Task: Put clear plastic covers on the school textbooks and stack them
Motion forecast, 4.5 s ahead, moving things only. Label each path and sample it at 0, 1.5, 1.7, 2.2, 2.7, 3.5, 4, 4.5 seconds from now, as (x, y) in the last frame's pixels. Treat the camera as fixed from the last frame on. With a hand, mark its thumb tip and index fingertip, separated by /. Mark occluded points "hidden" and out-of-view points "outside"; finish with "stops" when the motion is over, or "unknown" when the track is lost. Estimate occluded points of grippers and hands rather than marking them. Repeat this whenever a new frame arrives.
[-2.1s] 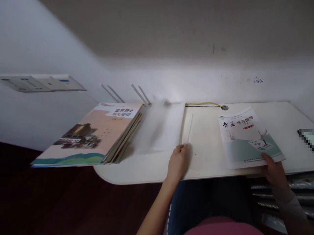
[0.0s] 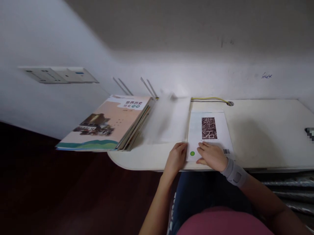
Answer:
clear plastic book cover: (227, 138) (220, 137) stops
white and green calligraphy textbook: (210, 135) (215, 134) (215, 135) (221, 135) (222, 135) (222, 135) (224, 135) (226, 134)
left hand: (185, 149)/(189, 145) (247, 155)/(246, 142) (247, 155)/(246, 142) (258, 158)/(254, 144) (263, 161)/(257, 144) (252, 153)/(247, 137) unknown
right hand: (197, 162)/(199, 153) (258, 157)/(257, 145) (258, 156)/(259, 144) (260, 156)/(259, 143) (257, 157)/(257, 144) (264, 150)/(267, 139) stops

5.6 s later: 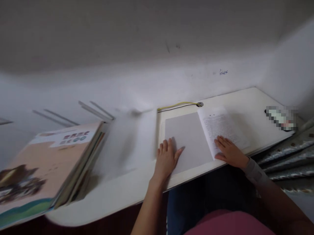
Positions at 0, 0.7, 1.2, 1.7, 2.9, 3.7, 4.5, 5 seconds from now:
clear plastic book cover: (199, 142) (198, 142) (199, 143) (200, 142) (202, 141) (206, 142) (206, 142) (206, 137)
white and green calligraphy textbook: (205, 135) (206, 134) (208, 134) (208, 134) hidden (211, 133) (209, 136) (213, 132)
left hand: (181, 149)/(170, 140) (178, 153)/(165, 144) (177, 153)/(166, 145) (178, 153)/(166, 145) (178, 153)/(167, 146) (172, 149)/(173, 146) (212, 126)/(215, 127) (181, 152)/(172, 143)
right hand: (215, 156)/(214, 141) (216, 155)/(218, 139) stops

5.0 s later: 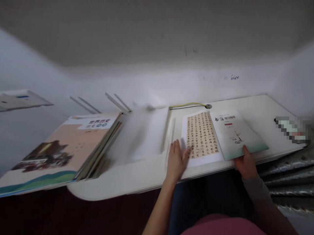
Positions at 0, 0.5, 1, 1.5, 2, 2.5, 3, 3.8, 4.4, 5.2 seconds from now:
left hand: (187, 150)/(178, 140) (194, 156)/(193, 145) (193, 155)/(193, 144) (193, 155)/(191, 145) (198, 159)/(197, 147) (199, 163)/(200, 156) (198, 162)/(199, 158) (200, 166)/(201, 153) (201, 167)/(201, 155) (186, 163)/(179, 148)
right hand: (239, 149)/(235, 148) (238, 145)/(241, 129) (210, 160)/(205, 147) (206, 162)/(202, 149) (202, 175)/(200, 157) (209, 149)/(201, 151) (207, 149)/(196, 147) (196, 126)/(192, 120) (192, 125)/(188, 121) (209, 146)/(209, 130)

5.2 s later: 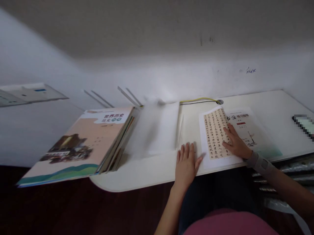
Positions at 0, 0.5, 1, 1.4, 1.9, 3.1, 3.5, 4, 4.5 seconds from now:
right hand: (223, 142)/(223, 126) (226, 143)/(224, 127) (228, 143)/(228, 126) (228, 144)/(225, 129) (240, 170)/(232, 141) (219, 122)/(221, 109) (220, 121)/(221, 110) (238, 168)/(229, 139) (237, 170)/(226, 147)

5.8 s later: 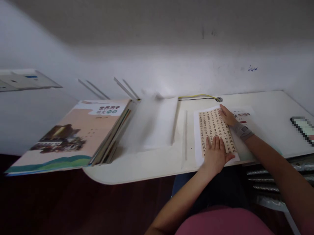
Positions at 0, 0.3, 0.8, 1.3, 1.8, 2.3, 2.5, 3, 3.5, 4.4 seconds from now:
clear plastic book cover: (226, 135) (226, 135) (226, 135) (222, 136) (222, 138) (223, 125) (220, 133) (218, 131) (219, 135) (214, 133)
white and green calligraphy textbook: (230, 134) (227, 135) (227, 135) (227, 135) (228, 135) (222, 126) (220, 133) (218, 131) (219, 136) (215, 133)
left hand: (234, 154)/(222, 139) (228, 154)/(218, 140) (218, 151)/(209, 137) (186, 147)/(180, 136) (182, 140)/(177, 130) (227, 135)/(218, 115) (224, 136)/(217, 120) (223, 135)/(217, 122) (221, 131)/(217, 122) (217, 127)/(216, 117)
right hand: (219, 110)/(219, 104) (217, 113)/(216, 108) (214, 116)/(215, 109) (214, 157)/(216, 137) (213, 169)/(215, 144) (242, 146)/(235, 139) (243, 136)/(237, 134) (245, 117)/(242, 119) (223, 120)/(222, 110) (208, 121)/(205, 117)

